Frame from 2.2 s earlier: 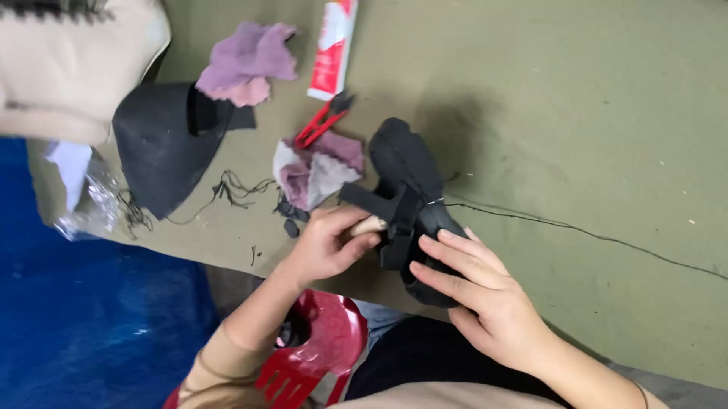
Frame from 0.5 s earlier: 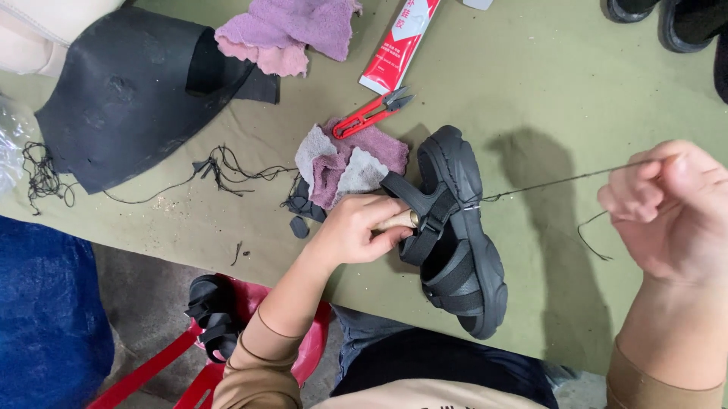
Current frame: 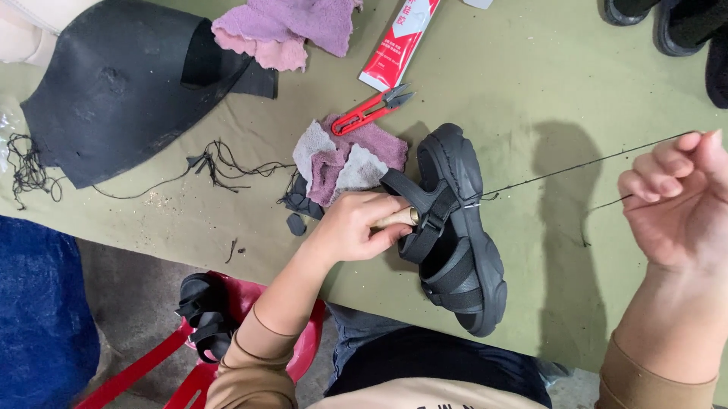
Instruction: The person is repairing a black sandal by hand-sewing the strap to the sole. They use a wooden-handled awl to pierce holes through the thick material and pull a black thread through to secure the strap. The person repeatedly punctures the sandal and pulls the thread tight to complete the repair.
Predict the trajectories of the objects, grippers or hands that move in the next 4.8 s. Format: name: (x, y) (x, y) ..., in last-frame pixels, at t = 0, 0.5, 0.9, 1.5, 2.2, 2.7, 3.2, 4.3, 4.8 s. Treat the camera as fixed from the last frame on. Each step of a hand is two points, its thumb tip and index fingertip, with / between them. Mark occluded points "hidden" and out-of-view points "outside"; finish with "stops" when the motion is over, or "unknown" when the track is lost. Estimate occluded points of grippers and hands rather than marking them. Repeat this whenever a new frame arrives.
black sewing thread: (603, 159) (605, 174) (524, 205) (496, 198) (490, 208) (487, 205) (482, 206) (553, 173) (521, 162)
left hand: (407, 226)/(405, 213) (409, 226)/(409, 209) (409, 225)/(409, 211) (409, 225)/(409, 211) (408, 225)/(410, 211) (408, 224)/(409, 210) (407, 225)/(412, 207) (412, 226)/(419, 202) (411, 224)/(417, 202)
right hand: (707, 135)/(690, 144) (697, 132)/(695, 143) (536, 181)/(536, 168) (492, 212)/(499, 190) (488, 220)/(503, 195) (488, 222)/(495, 198) (483, 213)/(486, 199) (554, 125)/(565, 98) (519, 101)/(540, 78)

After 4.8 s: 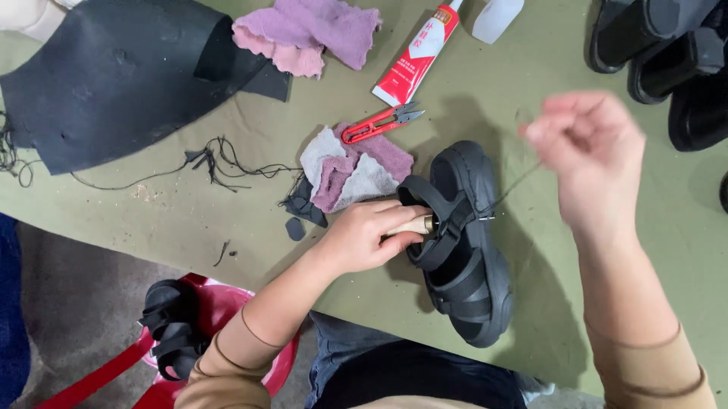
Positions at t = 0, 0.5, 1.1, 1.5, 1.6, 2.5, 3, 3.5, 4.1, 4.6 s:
black sandal: (464, 242) (464, 243) (464, 243) (464, 241) (464, 243) (462, 242) (461, 242) (461, 241) (509, 230) (495, 229)
wooden-handled awl: (423, 224) (424, 225) (424, 225) (423, 224) (423, 225) (422, 225) (422, 225) (421, 224) (471, 231) (456, 226)
black sewing thread: (518, 184) (503, 207) (495, 216) (494, 216) (494, 218) (494, 218) (492, 219) (489, 228) (536, 211) hidden
left hand: (418, 234)/(426, 213) (418, 234)/(427, 216) (416, 235)/(425, 215) (416, 235)/(423, 214) (416, 235)/(424, 213) (414, 235)/(424, 213) (413, 235)/(423, 214) (412, 233)/(421, 213) (464, 248)/(464, 220) (450, 241)/(450, 219)
right hand: (530, 126)/(550, 107) (506, 223)/(525, 212) (506, 229)/(507, 222) (505, 226)/(513, 220) (505, 225)/(513, 217) (514, 216)/(508, 206) (509, 216)/(515, 221) (504, 229)/(510, 238) (564, 229)/(538, 223) (516, 246)/(527, 229)

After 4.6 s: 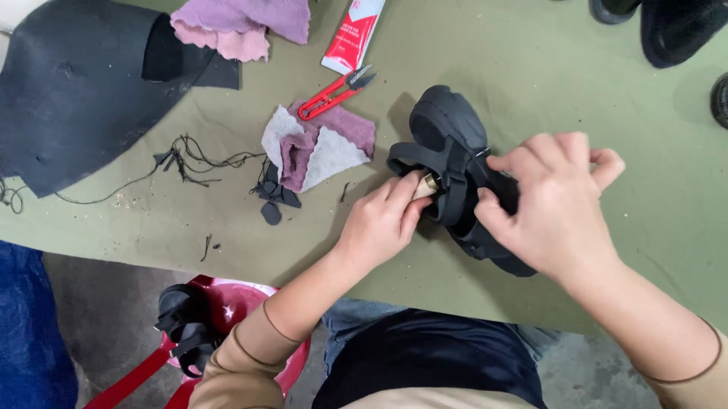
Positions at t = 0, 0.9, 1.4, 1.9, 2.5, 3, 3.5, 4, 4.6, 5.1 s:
black sandal: (464, 180) (479, 173) (491, 176) (471, 181) (456, 188) (454, 188) (451, 190) (451, 194) (458, 195) (460, 200)
wooden-handled awl: (427, 184) (457, 192) (464, 203) (448, 211) (428, 222) (430, 224) (427, 218) (422, 225) (422, 224) (416, 228)
left hand: (422, 200)/(419, 178) (461, 203)/(466, 171) (464, 220)/(453, 194) (440, 214)/(440, 203) (416, 221)/(425, 215) (424, 224)/(427, 214) (433, 237)/(436, 221) (427, 238)/(427, 227) (429, 239)/(429, 227) (422, 241)/(417, 231)
right hand: (484, 193)/(495, 173) (500, 188)/(520, 177) (510, 189)/(531, 179) (499, 191)/(517, 179) (481, 194)/(498, 180) (480, 194)/(494, 177) (478, 192)/(489, 178) (477, 197)/(489, 182) stops

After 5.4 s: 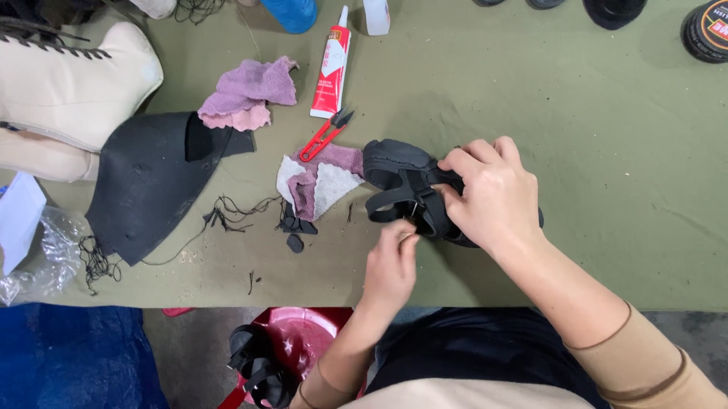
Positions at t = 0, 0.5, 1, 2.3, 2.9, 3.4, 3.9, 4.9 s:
black sandal: (430, 193) (429, 195) (456, 168) (469, 167) (468, 170) (465, 167) stops
wooden-handled awl: (407, 228) (407, 233) (405, 236) (402, 217) (403, 198) (397, 205) (397, 198) (407, 198)
left hand: (413, 237)/(410, 228) (408, 238)/(408, 231) (403, 256)/(403, 247) (407, 241)/(404, 227) (400, 213)/(389, 205) (394, 219)/(386, 199) (393, 211)/(387, 190) (402, 212)/(399, 191)
right hand: (445, 189)/(447, 173) (445, 194)/(448, 169) (468, 163)/(507, 115) (485, 163)/(526, 106) (483, 165)/(515, 106) (482, 161)/(514, 103) (479, 161)/(512, 102) (479, 155)/(514, 101)

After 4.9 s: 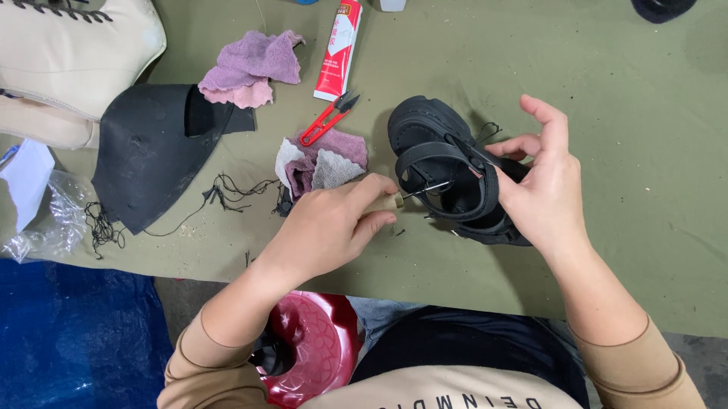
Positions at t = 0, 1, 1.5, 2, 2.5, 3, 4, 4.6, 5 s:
black sandal: (457, 170) (473, 164) (493, 142) (503, 155) (480, 145) (470, 165) (467, 177) stops
wooden-handled awl: (395, 200) (360, 181) (422, 143) (455, 66) (426, 81) (431, 83) (431, 94) stops
black sewing thread: (490, 131) (490, 131) (490, 131) (490, 131) (518, 114) (513, 139) (603, 184) (636, 211) (647, 217)
left hand: (388, 214)/(387, 191) (355, 195)/(367, 182) (414, 153)/(424, 141) (468, 83)/(468, 55) (457, 95)/(453, 84) (446, 111)/(461, 80) (439, 122)/(455, 104) stops
right hand: (476, 160)/(521, 103) (496, 152)/(540, 104) (538, 127)/(541, 101) (525, 133)/(534, 114) (551, 109)/(557, 116) (559, 123)/(562, 133) (711, 196)/(721, 207) outside outside

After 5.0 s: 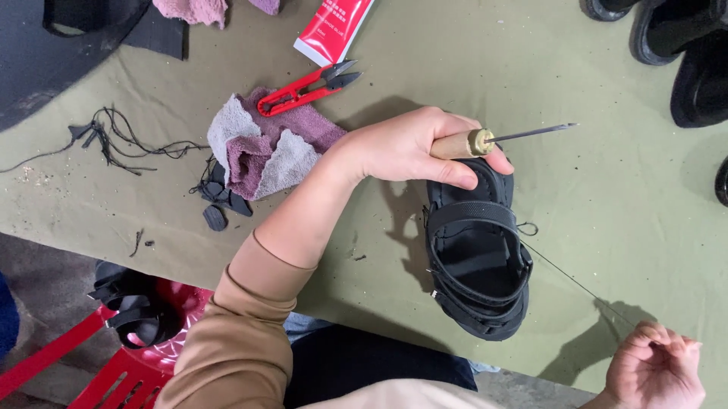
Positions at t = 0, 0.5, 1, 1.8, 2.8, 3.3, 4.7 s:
black sandal: (475, 244) (475, 242) (476, 252) (484, 248) (485, 230) (477, 225) (475, 233)
wooden-handled awl: (478, 142) (476, 136) (457, 116) (467, 116) (479, 96) (442, 94) (439, 105)
black sewing thread: (574, 281) (585, 291) (565, 269) (617, 305) (620, 302) (620, 302) (593, 281)
left hand: (478, 182)/(508, 166) (475, 180)/(504, 165) (471, 183)/(490, 176) (492, 179)/(515, 163) (496, 139)/(489, 99) (470, 155)/(487, 122) (459, 229)/(467, 229)
right hand: (673, 345)/(686, 357) (691, 365)/(703, 374) (659, 315)/(693, 277) (522, 228)/(525, 233) (528, 212)/(522, 213) (530, 233)/(520, 223) (511, 245)/(516, 234)

